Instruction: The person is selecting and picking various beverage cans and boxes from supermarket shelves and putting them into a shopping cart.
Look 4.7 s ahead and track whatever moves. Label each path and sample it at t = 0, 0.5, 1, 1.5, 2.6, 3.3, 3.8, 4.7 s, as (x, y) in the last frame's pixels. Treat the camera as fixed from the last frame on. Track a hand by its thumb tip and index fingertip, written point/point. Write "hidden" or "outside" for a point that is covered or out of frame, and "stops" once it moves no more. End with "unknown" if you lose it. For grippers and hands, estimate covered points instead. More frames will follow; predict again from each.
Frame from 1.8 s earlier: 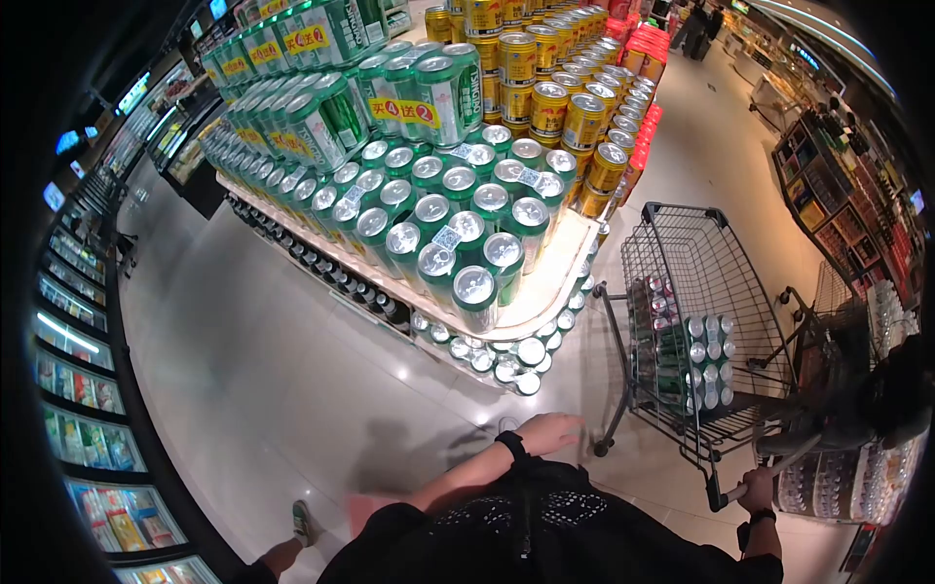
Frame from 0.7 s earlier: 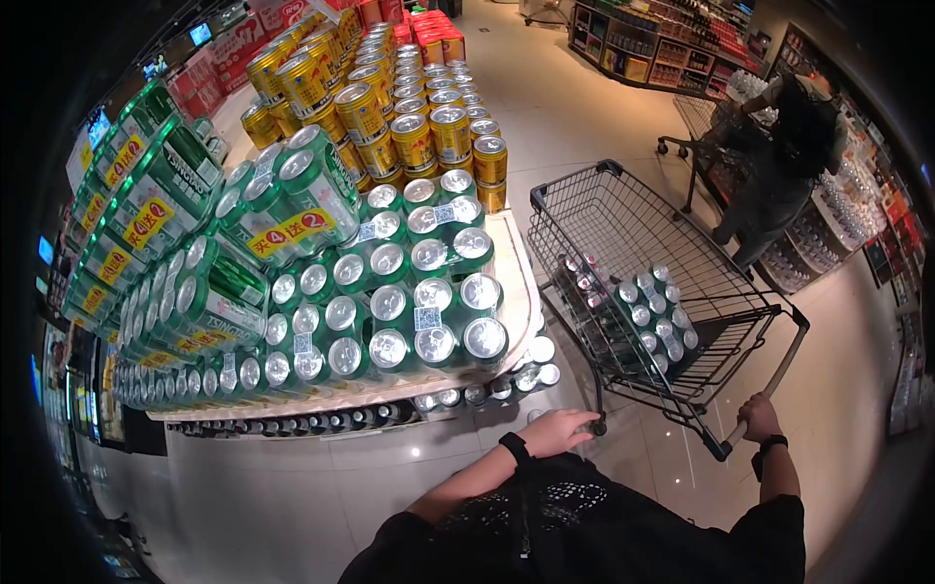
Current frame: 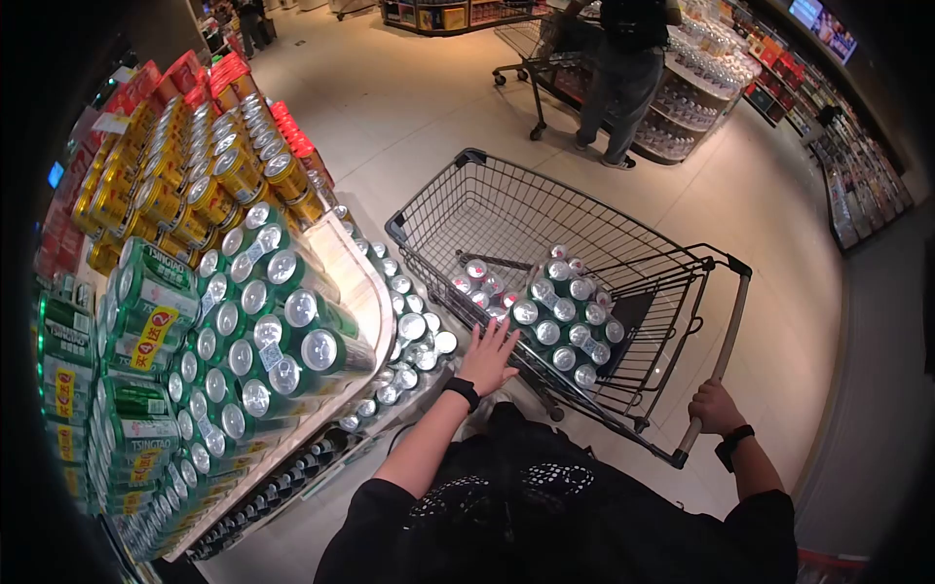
wire shopping cart: (548, 292) (569, 299) (543, 270) stops
green beer six-pack: (549, 299) (549, 299) (560, 316) (559, 318) (163, 396) (169, 394) stops
left hand: (514, 369)/(516, 328) (530, 371)/(521, 333) (549, 344)/(545, 345) (552, 337)/(550, 338) (120, 420)/(121, 407) (163, 465)/(160, 431) (166, 444)/(158, 418) (179, 466)/(165, 429)
right hand: (694, 416)/(698, 414) (699, 435)/(699, 432) (572, 303)/(576, 301) (577, 293)/(592, 290) (155, 348)/(159, 339) (210, 376)/(200, 278) (194, 372)/(194, 308) (225, 418)/(183, 336)

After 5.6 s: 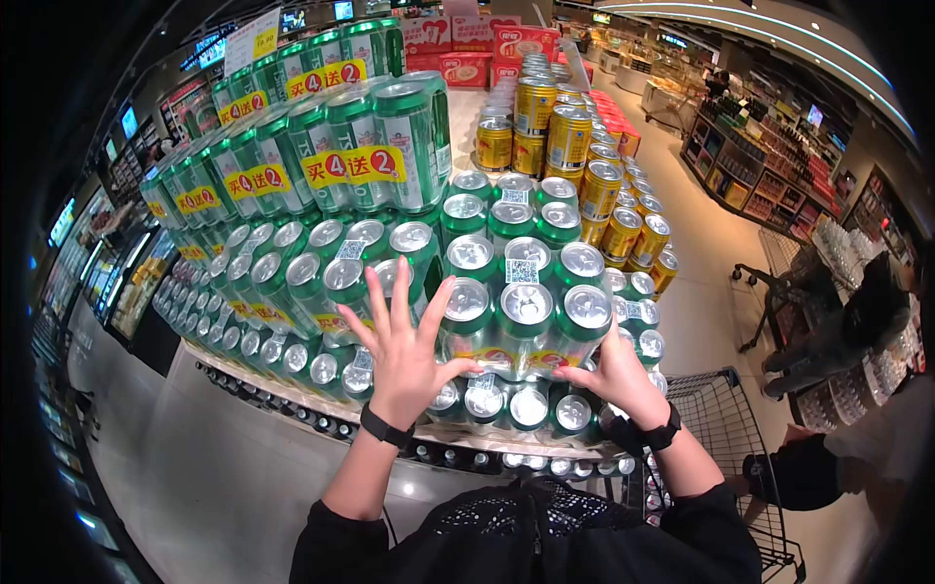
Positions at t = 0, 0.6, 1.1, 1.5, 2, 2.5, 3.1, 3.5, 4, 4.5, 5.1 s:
green beer six-pack: (523, 304) (509, 301) (499, 306) stops
green beer six-pack: hidden hidden (768, 530) (709, 556) (702, 556) (721, 537) (728, 527) (749, 516) (826, 504) (695, 463) (715, 397)
left hand: (476, 361)/(445, 285) (461, 351)/(439, 272) (711, 525)/(725, 505) (687, 568)/(677, 548) (663, 578)/(654, 562) (686, 559)/(672, 545) (697, 530)/(683, 541) (722, 515)/(711, 520) (793, 497)/(770, 500) (620, 394)/(598, 410) (588, 368)/(584, 377)
right hand: (560, 373)/(595, 308) (545, 368)/(586, 303) (749, 490)/(756, 479) (708, 569)/(713, 550) (703, 557)/(714, 553) (722, 526)/(735, 526) (739, 516)/(746, 524) (757, 516)/(759, 524) (846, 496)/(839, 501) (762, 380)/(751, 383) (750, 365)/(732, 345)

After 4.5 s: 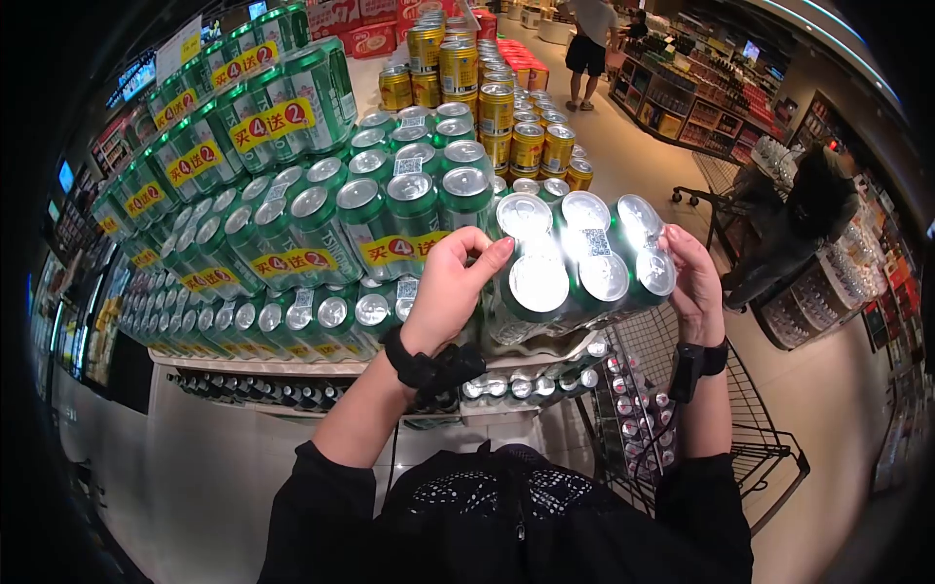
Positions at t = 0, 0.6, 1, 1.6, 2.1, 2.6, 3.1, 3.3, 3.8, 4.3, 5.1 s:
green beer six-pack: (577, 266) (601, 225) (584, 244) (630, 244) (652, 246) (625, 230) (650, 236) (641, 246) (610, 244) (618, 249) (622, 249)
left hand: (511, 244)/(496, 266) (487, 239)/(489, 251) (544, 321)/(480, 278) (552, 261)/(522, 245) (554, 253)/(525, 229) (523, 225)/(513, 202) (568, 266)/(526, 229) (602, 324)/(529, 280) (595, 313)/(535, 281) (519, 278)/(476, 230) (513, 305)/(502, 282)
right hand: (673, 229)/(662, 234) (664, 225)/(644, 213) (605, 249)/(591, 224) (632, 220)/(615, 203) (658, 222)/(649, 209) (614, 291)/(654, 251) (604, 317)/(642, 255) (647, 304)/(643, 250) (591, 198)/(557, 193) (635, 225)/(620, 207) (625, 267)/(613, 221)

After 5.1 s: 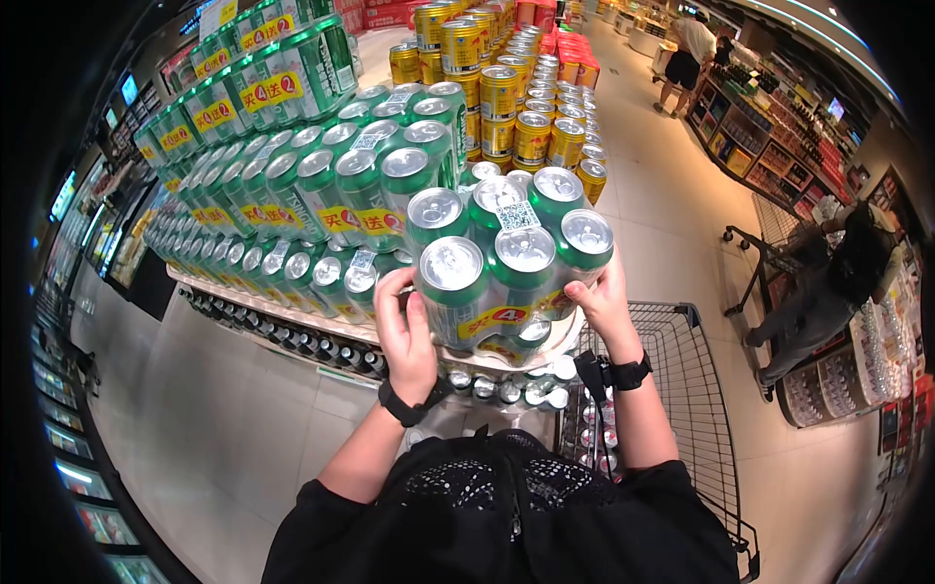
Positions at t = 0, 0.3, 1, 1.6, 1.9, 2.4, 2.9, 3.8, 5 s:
green beer six-pack: (508, 260) (512, 251) (344, 234) (204, 268) (178, 282) (141, 252) (170, 210) (180, 192) (180, 201)
left hand: (416, 298)/(410, 271) (498, 314)/(413, 262) (257, 325)/(216, 239) (159, 338)/(154, 287) (161, 342)/(145, 308) (124, 283)/(119, 256) (155, 227)/(155, 204) (171, 216)/(166, 193) (139, 241)/(127, 226)
right hand: (562, 286)/(578, 231) (564, 284)/(583, 230) (363, 420)/(535, 311) (188, 335)/(263, 246) (162, 325)/(181, 263) (134, 279)/(144, 241) (158, 228)/(171, 205) (172, 214)/(166, 182) (353, 484)/(359, 482)

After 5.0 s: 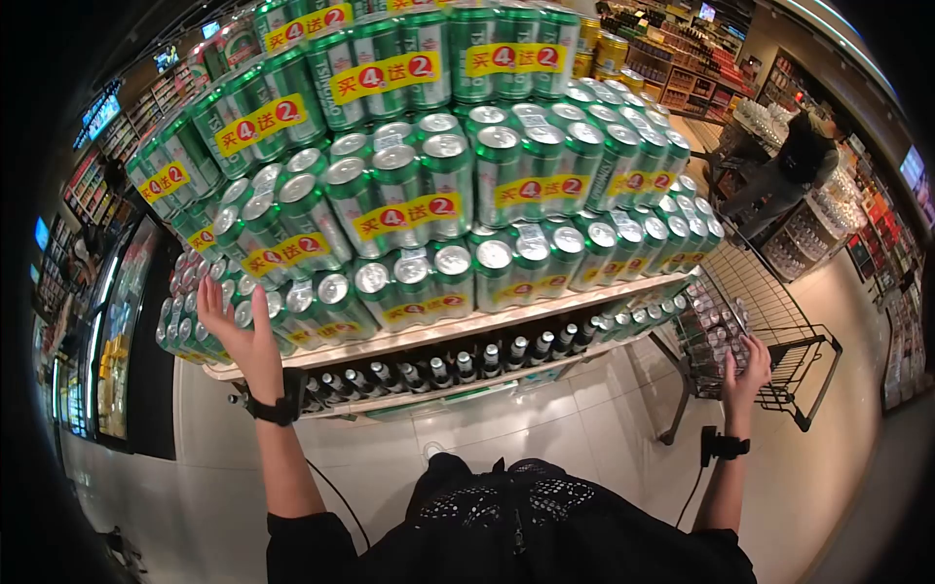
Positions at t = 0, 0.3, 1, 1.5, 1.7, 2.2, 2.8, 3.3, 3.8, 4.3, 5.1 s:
wire shopping cart: (745, 336) (745, 336) (739, 326) (738, 360) (741, 382) (730, 437) (675, 507) (594, 560) outside outside (336, 555)
left hand: (261, 290)/(207, 278) (483, 390)/(448, 365) (574, 485)/(562, 469) (490, 529)/(477, 514) (468, 533)/(459, 517) (493, 568)/(490, 553) outside (226, 573)/(221, 563) (201, 520)/(198, 510) (182, 427)/(184, 420) (167, 358)/(165, 347)
right hand: (731, 355)/(744, 338) (790, 428)/(804, 393) (786, 430)/(792, 428) (752, 471)/(762, 464) (728, 491)/(746, 486) (705, 562)/(722, 558) outside outside outside outside (252, 557)/(252, 562)

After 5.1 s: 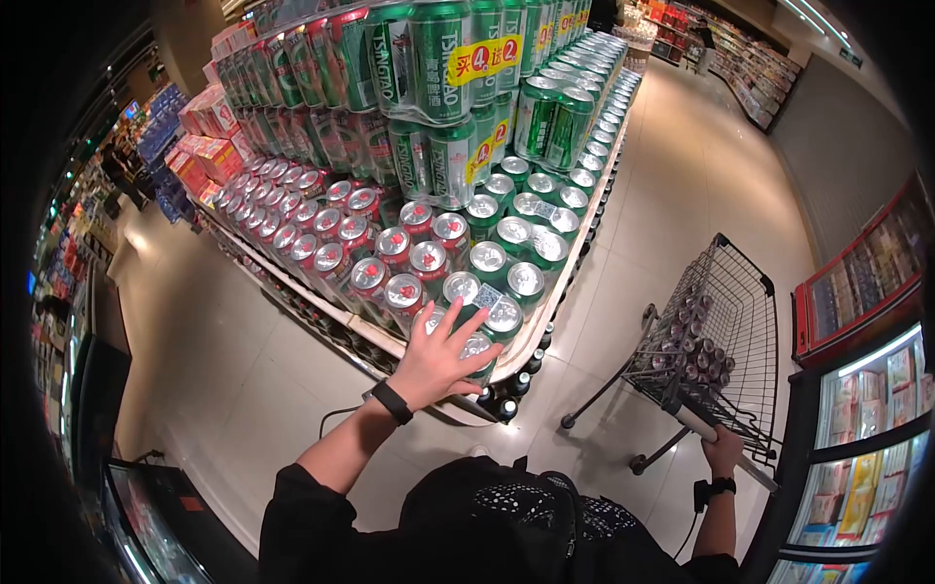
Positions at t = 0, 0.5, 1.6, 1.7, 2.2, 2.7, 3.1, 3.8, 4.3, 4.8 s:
wire shopping cart: (709, 350) (692, 400) (609, 469) (595, 469) (560, 470) (541, 465) (518, 480) (472, 502) (467, 507) (467, 515)
left hand: (476, 395)/(497, 349) (487, 384)/(498, 343) (320, 450)/(323, 428) (293, 437)/(297, 417) (259, 392)/(265, 374) (264, 300)/(263, 283) (277, 304)/(281, 298) (298, 359)/(303, 360) (406, 441)/(430, 447) (433, 450)/(456, 449)
right hand: (707, 437)/(713, 437) (676, 505)/(684, 512) outside outside (465, 577)/(485, 575) (435, 545)/(432, 555) (391, 543)/(388, 547) (343, 577)/(339, 578) outside (364, 582)/outside

